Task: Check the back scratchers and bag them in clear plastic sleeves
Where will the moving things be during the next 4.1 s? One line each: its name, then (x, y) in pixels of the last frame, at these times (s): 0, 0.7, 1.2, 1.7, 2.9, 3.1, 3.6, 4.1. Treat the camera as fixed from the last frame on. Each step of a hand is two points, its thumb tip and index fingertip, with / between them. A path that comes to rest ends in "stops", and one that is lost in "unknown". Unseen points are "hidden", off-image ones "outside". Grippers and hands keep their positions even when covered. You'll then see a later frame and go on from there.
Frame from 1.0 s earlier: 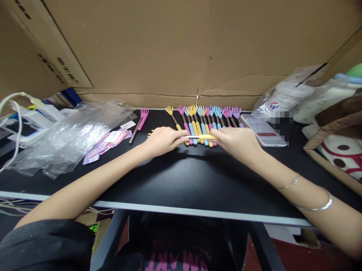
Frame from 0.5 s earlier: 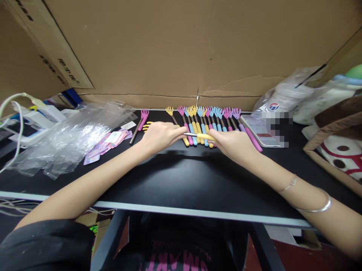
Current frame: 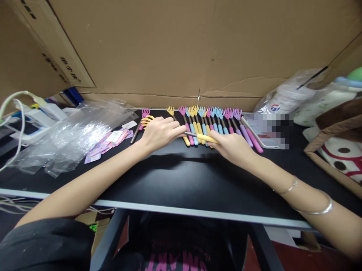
yellow telescopic back scratcher: (187, 133) (186, 139) (189, 139) (194, 143) (194, 133) (194, 133) (195, 136) (196, 139)
left hand: (187, 133)/(179, 130) (189, 140)/(179, 134) (190, 142)/(178, 138) (193, 146)/(185, 153) (177, 136)/(173, 136) (176, 133)/(172, 134) (184, 132)/(179, 132) (188, 138)/(181, 137)
right hand: (206, 142)/(208, 139) (205, 153)/(207, 158) (207, 146)/(209, 146) (220, 138)/(221, 141) (217, 134)/(226, 135) (216, 136)/(222, 135) (210, 143)/(215, 142) (210, 143)/(214, 145)

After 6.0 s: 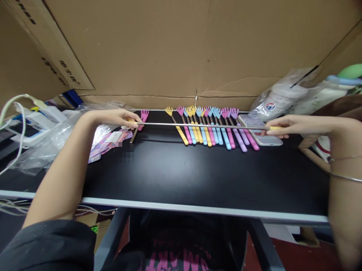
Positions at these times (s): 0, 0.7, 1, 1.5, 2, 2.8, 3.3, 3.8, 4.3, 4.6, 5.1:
yellow telescopic back scratcher: (204, 126) (196, 106) (196, 99) (202, 106) (196, 110) (202, 113) (203, 115) (210, 119) (203, 118) stops
right hand: (265, 134)/(275, 137) (284, 108)/(277, 103) (284, 95)/(294, 95) (307, 107)/(309, 105) (281, 106)/(282, 109) (273, 109)/(280, 109) (262, 111)/(270, 109) (269, 110)/(280, 109) (255, 116)/(264, 113) (263, 111)/(266, 113) (262, 100)/(266, 110)

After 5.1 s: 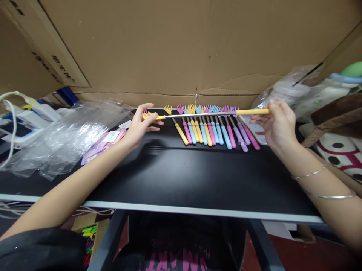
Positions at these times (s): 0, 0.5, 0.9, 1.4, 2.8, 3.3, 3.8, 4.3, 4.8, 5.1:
yellow telescopic back scratcher: (204, 114) (202, 120) (200, 119) (200, 115) (199, 139) (200, 149) (203, 135) (203, 132) (198, 147) (199, 145)
left hand: (158, 114)/(154, 107) (165, 121)/(161, 122) (162, 117)/(158, 118) (159, 113)/(153, 112) (178, 144)/(175, 143) (183, 151)/(181, 146) (150, 141)/(147, 144) (152, 132)/(146, 135) (180, 146)/(175, 145) (185, 147)/(180, 145)
right hand: (265, 99)/(269, 109) (250, 110)/(262, 115) (251, 112)/(262, 115) (254, 108)/(264, 113) (232, 130)/(233, 132) (208, 152)/(212, 149) unknown

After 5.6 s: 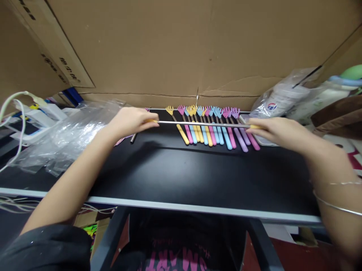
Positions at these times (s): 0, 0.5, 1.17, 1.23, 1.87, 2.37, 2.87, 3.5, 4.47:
yellow telescopic back scratcher: (204, 123) (204, 131) (199, 147) (199, 146) (206, 127) (206, 130) (203, 131) (202, 146) (206, 130)
left hand: (160, 125)/(152, 125) (156, 130)/(150, 130) (186, 147)/(176, 146) (185, 147)/(176, 145) (151, 123)/(142, 127) (149, 128)/(143, 130) (146, 133)/(139, 136) (180, 145)/(175, 147) (145, 129)/(138, 133)
right hand: (243, 131)/(253, 134) (249, 137)/(254, 142) (208, 151)/(212, 148) (210, 150)/(214, 147) (260, 134)/(270, 141) (257, 138)/(265, 144) (255, 137)/(260, 141) (221, 144)/(224, 146) (260, 126)/(270, 134)

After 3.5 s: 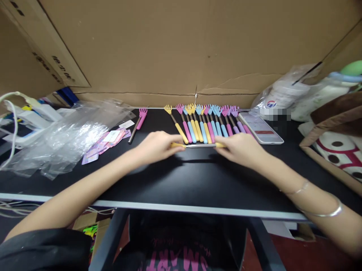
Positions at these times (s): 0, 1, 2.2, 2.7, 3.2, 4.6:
yellow telescopic back scratcher: (201, 145) (206, 130) (203, 142) (210, 126) (206, 127) (205, 124)
left hand: (180, 145)/(174, 147) (144, 129)/(137, 134) (179, 141)/(174, 140) (148, 125)/(141, 127) (161, 127)/(157, 128) (151, 123)/(145, 125)
right hand: (221, 144)/(224, 145) (261, 125)/(271, 133) (218, 147)/(223, 150) unknown

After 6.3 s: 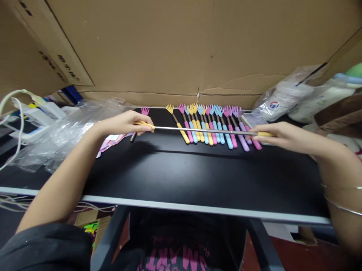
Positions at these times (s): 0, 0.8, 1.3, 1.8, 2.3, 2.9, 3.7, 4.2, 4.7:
yellow telescopic back scratcher: (206, 131) (206, 142) (208, 145) (198, 134) (185, 147) (178, 144) (166, 128) (171, 123) (172, 124)
left hand: (154, 130)/(150, 134) (184, 143)/(181, 144) (186, 146)/(183, 146) (174, 129)/(169, 126) (168, 126)/(166, 121) (166, 126)/(165, 116) (164, 127)/(163, 117) (168, 131)/(172, 122) (169, 131)/(172, 121)
right hand: (251, 137)/(256, 138) (219, 143)/(220, 141) (216, 145)/(216, 144) (222, 142)/(221, 137) (208, 183)/(196, 167) (189, 177)/(185, 163) (170, 148)/(164, 138) (169, 144)/(168, 135) (169, 144)/(169, 135)

